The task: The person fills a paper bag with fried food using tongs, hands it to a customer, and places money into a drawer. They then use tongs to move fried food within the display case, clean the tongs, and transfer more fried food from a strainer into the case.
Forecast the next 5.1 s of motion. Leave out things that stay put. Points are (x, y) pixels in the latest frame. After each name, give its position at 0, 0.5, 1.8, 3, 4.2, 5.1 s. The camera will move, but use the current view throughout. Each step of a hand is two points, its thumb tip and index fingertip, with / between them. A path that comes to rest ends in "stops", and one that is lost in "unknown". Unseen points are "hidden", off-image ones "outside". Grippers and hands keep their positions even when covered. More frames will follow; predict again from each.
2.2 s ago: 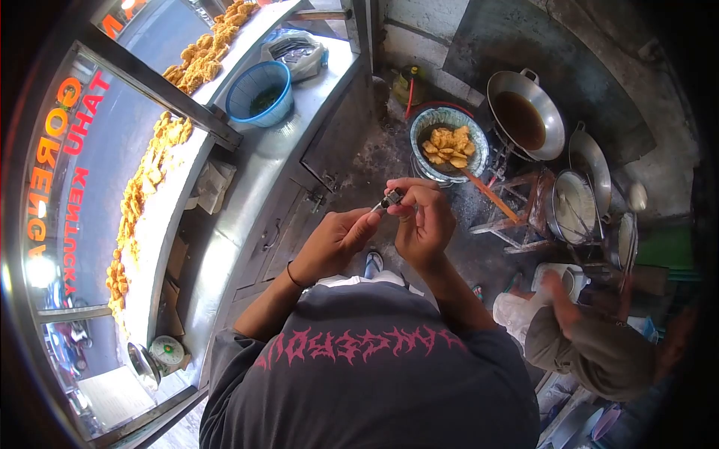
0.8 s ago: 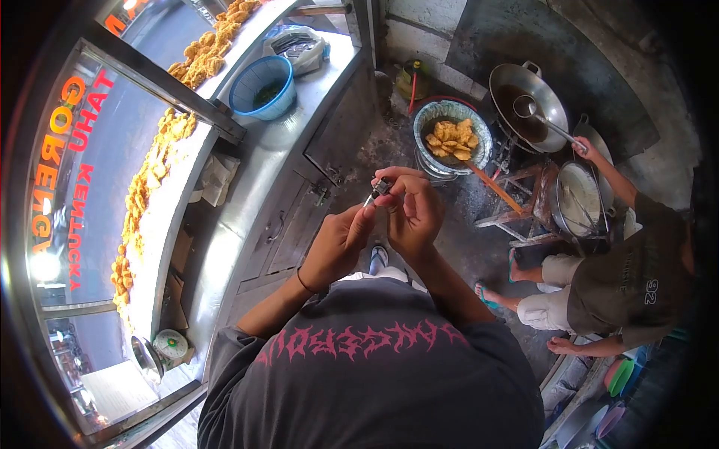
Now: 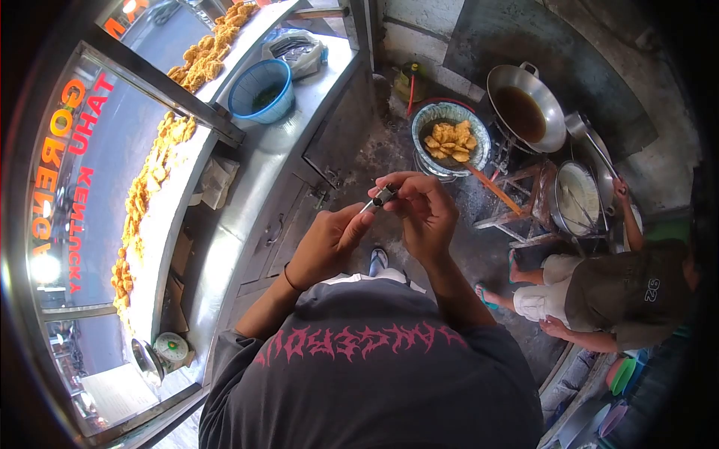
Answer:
metal tongs: (373, 203) (368, 204) (367, 207) (373, 214) (349, 206) (350, 205)
left hand: (370, 215)/(358, 233) (378, 218)/(351, 217) (378, 222)/(353, 216) (378, 229)/(353, 222) (353, 212)/(350, 178) (349, 208)/(360, 187)
right hand: (389, 201)/(400, 194) (391, 201)/(397, 190) (385, 205)/(396, 183) (398, 225)/(392, 192) (363, 204)/(363, 179) (369, 193)/(375, 185)

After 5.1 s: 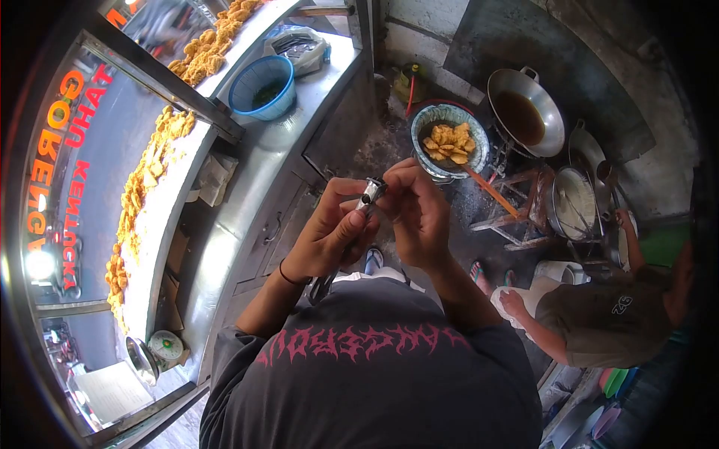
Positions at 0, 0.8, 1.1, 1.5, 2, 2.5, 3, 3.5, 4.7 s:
metal tongs: (359, 209) (357, 211) (353, 196) (341, 192) (323, 197) (322, 193) (329, 200) (327, 206) (337, 207)
left hand: (358, 212)/(369, 191) (359, 215)/(369, 191) (363, 209)/(360, 198) (348, 196)/(347, 218) (335, 205)/(330, 228) (333, 201)/(331, 220) (347, 206)/(319, 212) (349, 211)/(321, 210) (355, 222)/(329, 220)
right hand: (379, 197)/(385, 190) (381, 200)/(388, 191) (372, 201)/(379, 191) (359, 204)/(366, 193) (342, 212)/(346, 201) (337, 213)/(342, 194) (338, 202)/(348, 188) (336, 207)/(351, 200) (340, 210)/(351, 207)

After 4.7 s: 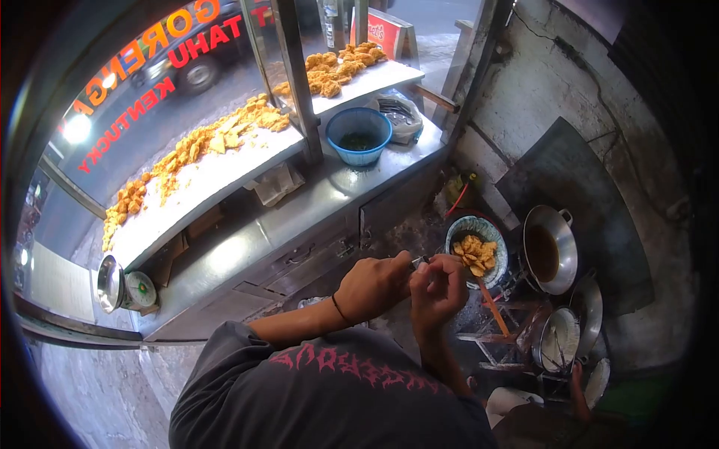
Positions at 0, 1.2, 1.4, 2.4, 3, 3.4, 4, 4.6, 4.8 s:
metal tongs: (415, 263) (304, 250) (271, 263) (251, 239) (235, 220) (225, 213) (202, 177) (224, 166) (219, 170)
left hand: (418, 280)/(399, 269) (353, 252)/(349, 245) (314, 250)/(307, 243) (274, 233)/(270, 214) (256, 226)/(247, 198) (239, 226)/(228, 194) (137, 229)/(133, 230) (177, 264)/(170, 258) (185, 264)/(177, 258)
right hand: (419, 266)/(430, 266) (351, 249)/(356, 237) (303, 246)/(306, 230) (265, 226)/(267, 215) (243, 212)/(246, 208) (233, 211)/(236, 204) (231, 167)/(231, 155) (231, 173)/(234, 163) (229, 173)/(232, 161)

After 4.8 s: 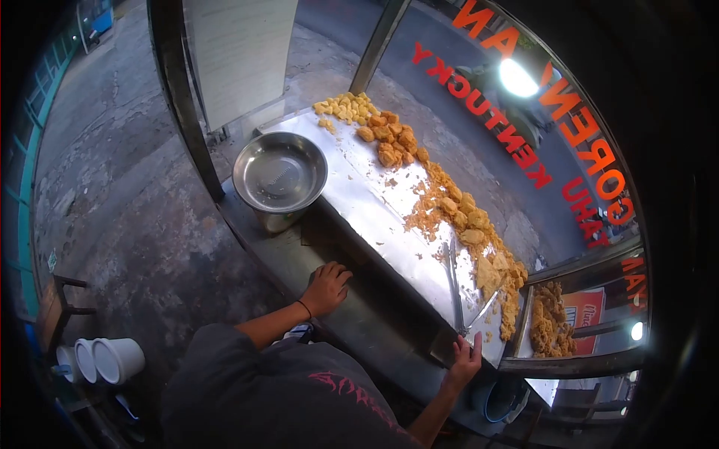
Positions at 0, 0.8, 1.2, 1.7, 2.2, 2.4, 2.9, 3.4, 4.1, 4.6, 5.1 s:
left hand: (347, 290)/(350, 274) (351, 298)/(353, 284) (352, 297)/(353, 286) (353, 300)/(355, 289) (353, 300)/(356, 290) (353, 300)/(355, 290) (354, 300)/(355, 292) (353, 302)/(355, 295) stops
right hand: (469, 344)/(479, 334) (432, 370)/(439, 370) (432, 367)/(441, 367) (430, 372)/(441, 370) (431, 373)/(442, 370) stops

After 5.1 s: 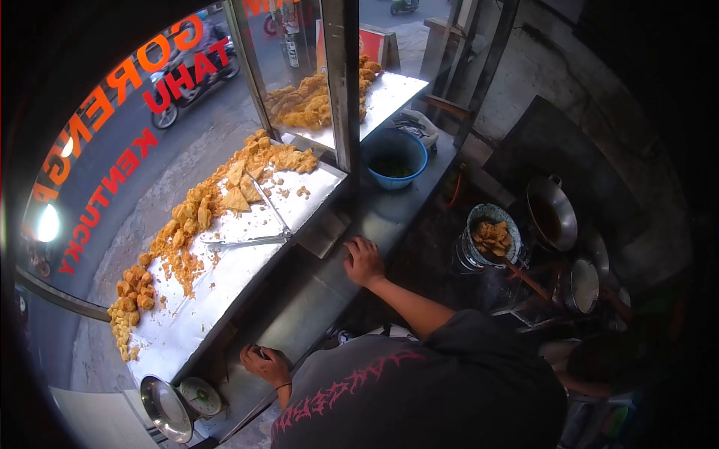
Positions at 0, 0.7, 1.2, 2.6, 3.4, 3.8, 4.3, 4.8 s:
wire strainer with wooden handle: (502, 258) (502, 258) (502, 258) (502, 258) (504, 253) (492, 255) (506, 253) (492, 238)
batch of golden fritters: (491, 238) (491, 238) (491, 238) (491, 238) (491, 238) (495, 238) (508, 233) (475, 213)
left hand: (262, 350)/(258, 349) (260, 349)/(258, 349) (261, 350)/(258, 351) (260, 351)/(257, 352) (373, 358)/(375, 359) (380, 371)/(377, 371) (382, 363)/(380, 362) (366, 360)/(364, 361)
right hand: (350, 257)/(348, 243) (348, 257)/(346, 243) (347, 256)/(346, 243) (407, 289)/(404, 270) (541, 297)/(548, 288) (514, 288)/(514, 291) (530, 301)/(532, 304) (578, 315)/(583, 311)

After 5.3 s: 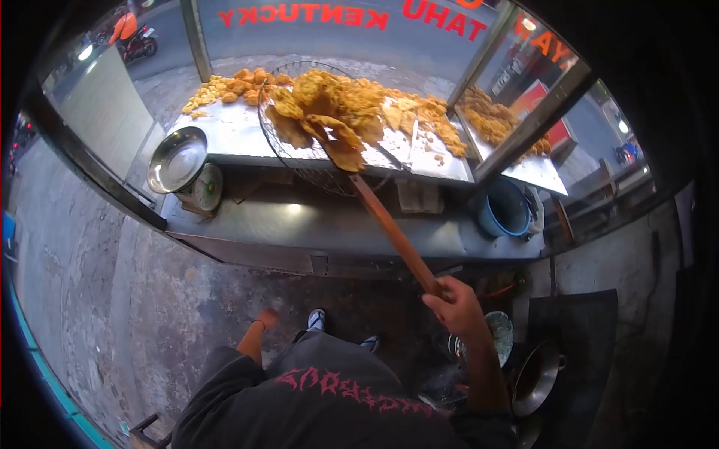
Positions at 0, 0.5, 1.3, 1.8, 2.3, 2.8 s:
wire strainer with wooden handle: (337, 148) (222, 94) (269, 70) (364, 112) hidden hidden
batch of golden fritters: (326, 112) (257, 75) (288, 97) stops
left hand: (276, 321)/(274, 320) (260, 361)/(261, 361) (257, 340)/(261, 342) (267, 335)/(266, 332) (280, 336)/(279, 334) (339, 353)/(342, 358)
right hand: (425, 299)/(427, 288) (308, 170)/(298, 171) (337, 179)/(318, 176) (401, 306)/(403, 283) (409, 332)/(419, 323) (423, 340)/(434, 326)

